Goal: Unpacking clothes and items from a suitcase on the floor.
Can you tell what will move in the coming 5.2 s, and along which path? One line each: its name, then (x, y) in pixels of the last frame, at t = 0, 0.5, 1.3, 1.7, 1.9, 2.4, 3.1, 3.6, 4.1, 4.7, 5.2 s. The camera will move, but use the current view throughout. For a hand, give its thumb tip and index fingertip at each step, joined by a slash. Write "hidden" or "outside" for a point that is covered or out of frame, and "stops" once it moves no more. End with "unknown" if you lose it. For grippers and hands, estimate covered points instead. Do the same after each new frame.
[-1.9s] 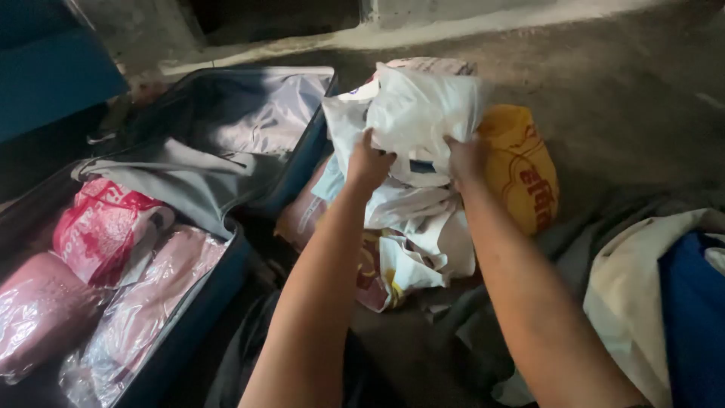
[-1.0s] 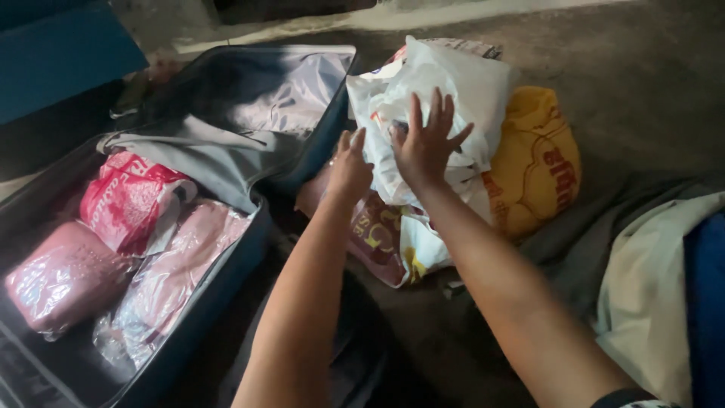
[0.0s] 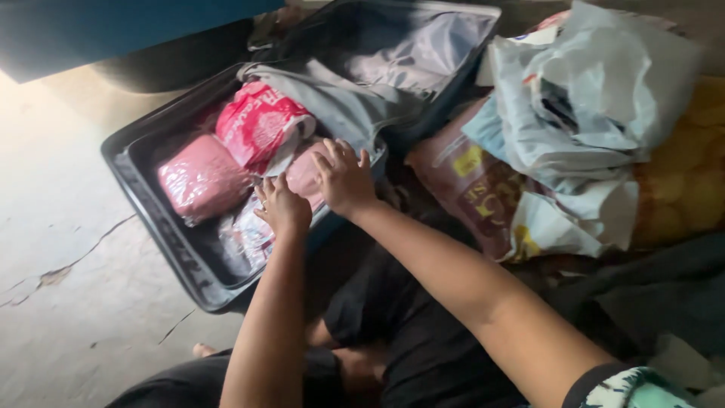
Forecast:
long pale pink garment in clear plastic: (289, 195) (289, 195) (289, 195) (289, 195) (289, 195) (289, 195) (289, 195) (289, 195) (295, 172) (288, 165) (279, 158)
left hand: (292, 196)/(283, 173) (300, 217)/(271, 201) (302, 230)/(261, 235) (288, 208)/(263, 201) (304, 202)/(302, 203) (299, 208)/(285, 208) (306, 228)/(271, 236) (297, 232)/(245, 246) (263, 234)/(259, 241) (249, 219)/(250, 213) (233, 207)/(234, 202)
right hand: (316, 177)/(317, 152) (315, 200)/(306, 185) (327, 219)/(331, 212) (319, 198)/(317, 189) (317, 198)/(318, 194) (334, 199)/(334, 195) (328, 194)/(331, 198) (328, 193)/(331, 197) (327, 191)/(328, 196) (326, 192)/(326, 170) (321, 177)/(321, 176)

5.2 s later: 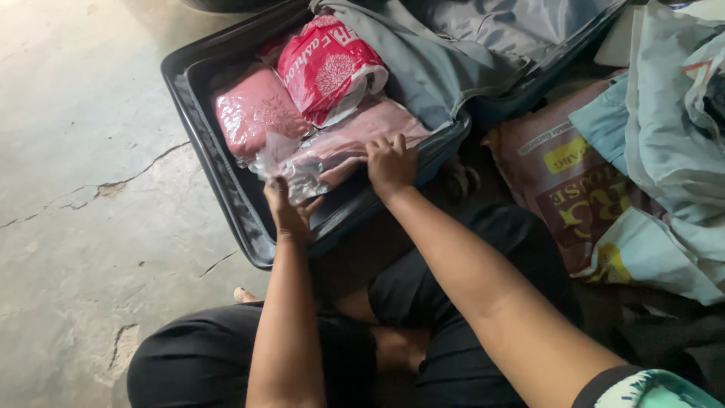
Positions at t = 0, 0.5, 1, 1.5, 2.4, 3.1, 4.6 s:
long pale pink garment in clear plastic: (346, 147) (343, 148) (339, 146) (338, 142) (345, 148) (330, 157) (346, 132)
left hand: (274, 178)/(275, 169) (268, 172)/(284, 161) (319, 163)/(285, 166) (344, 152)/(345, 154) (317, 180)/(303, 174) (311, 183)/(294, 181) (314, 161)/(292, 150)
right hand: (371, 151)/(371, 150) (371, 152)/(365, 146) (370, 149)/(365, 142) (367, 152)/(361, 142) (336, 187)/(348, 171) (368, 125)/(363, 149) (384, 110)/(393, 92)

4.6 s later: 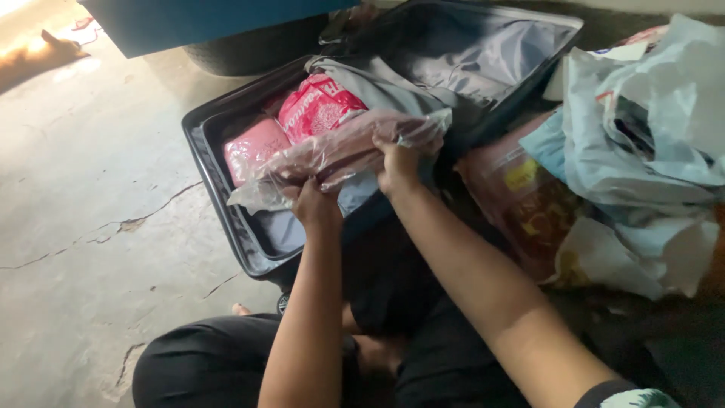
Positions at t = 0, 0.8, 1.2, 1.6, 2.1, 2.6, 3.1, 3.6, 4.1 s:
long pale pink garment in clear plastic: (343, 153) (523, 75) (642, 92) (639, 104) stops
left hand: (315, 177)/(298, 169) (478, 110)/(457, 85) (570, 130)/(565, 120) (525, 155)/(528, 162) (475, 136)/(479, 148) (403, 158)/(394, 162) (331, 187)/(317, 192) (321, 185)/(305, 184) (332, 190)/(313, 164)
right hand: (375, 136)/(382, 122) (588, 69)/(602, 51) (701, 95)/(715, 81) (718, 138)/(724, 159) (574, 132)/(580, 142) (485, 131)/(491, 133) (374, 158)/(376, 157) (344, 176)/(351, 166) (340, 173)/(342, 169)

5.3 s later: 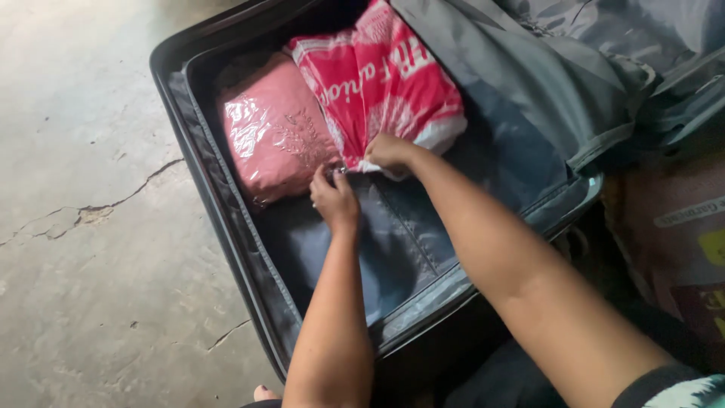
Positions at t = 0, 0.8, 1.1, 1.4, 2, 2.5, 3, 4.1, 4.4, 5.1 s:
red and white Fashion bag: (379, 93) (397, 138) (392, 138) (391, 136) (397, 160) (392, 204) (483, 240) outside outside outside
left hand: (338, 172)/(322, 165) (345, 161)/(364, 166) (345, 161)/(359, 167) (344, 166)/(355, 166) (325, 154)/(328, 163) (300, 168)/(308, 167) (338, 156)/(337, 136) outside outside outside
right hand: (369, 161)/(368, 164) (425, 108)/(451, 92) (417, 118)/(435, 124) (425, 118)/(414, 131) (421, 113)/(414, 120) (412, 105)/(405, 110) (496, 86)/(484, 90) outside outside outside

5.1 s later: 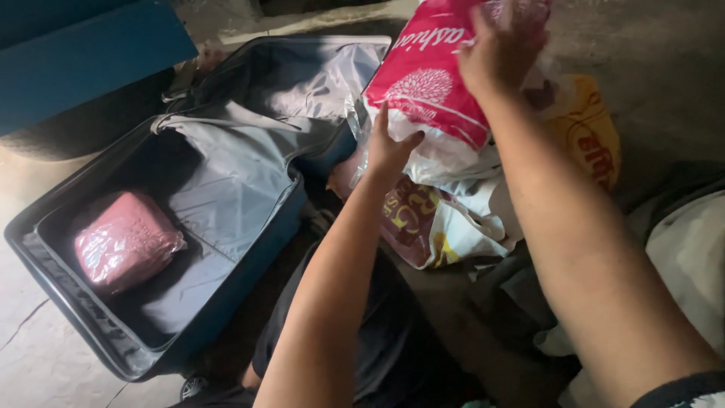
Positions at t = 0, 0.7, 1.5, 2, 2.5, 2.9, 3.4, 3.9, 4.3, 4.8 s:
red and white Fashion bag: (447, 79) (470, 92) (504, 85) (505, 87) (507, 116) stops
left hand: (423, 136)/(383, 100) (446, 141)/(413, 99) (479, 133)/(445, 105) (419, 128)/(395, 108) (302, 169)/(283, 160) (208, 270)/(182, 255) (193, 301)/(145, 292) (198, 299)/(152, 289) (181, 293)/(132, 302) (178, 294)/(139, 308)
right hand: (468, 47)/outside (433, 82)/(443, 37) (473, 83)/(486, 51) (449, 77)/(470, 50) (352, 143)/(366, 116) (224, 245)/(224, 212) (227, 287)/(224, 267) (231, 287)/(230, 269) (234, 298)/(229, 280) (184, 258)/(193, 257)

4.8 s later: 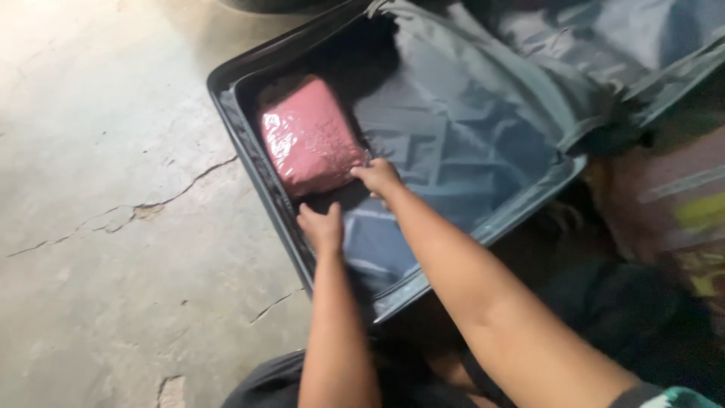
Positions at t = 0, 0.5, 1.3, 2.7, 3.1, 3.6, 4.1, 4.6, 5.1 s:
square pink garment in clear plastic: (312, 134) (304, 134) (329, 151) (406, 123) (549, 117) (682, 145) (642, 204) (620, 220) (626, 220)
left hand: (337, 203)/(302, 203) (337, 202)/(296, 198) (333, 197)/(299, 202) (376, 174)/(374, 163) (482, 169)/(485, 157) (635, 162)/(611, 175) (680, 209)/(600, 229) (620, 150)/(541, 144) (584, 160)/(527, 136)
right hand: (352, 171)/(356, 172) (351, 161)/(355, 154) (365, 148)/(389, 136) (434, 130)/(441, 122) (572, 115)/(574, 99) (714, 139)/(708, 125) (669, 194)/(666, 192) (584, 161)/(606, 149) (585, 155)/(601, 119)

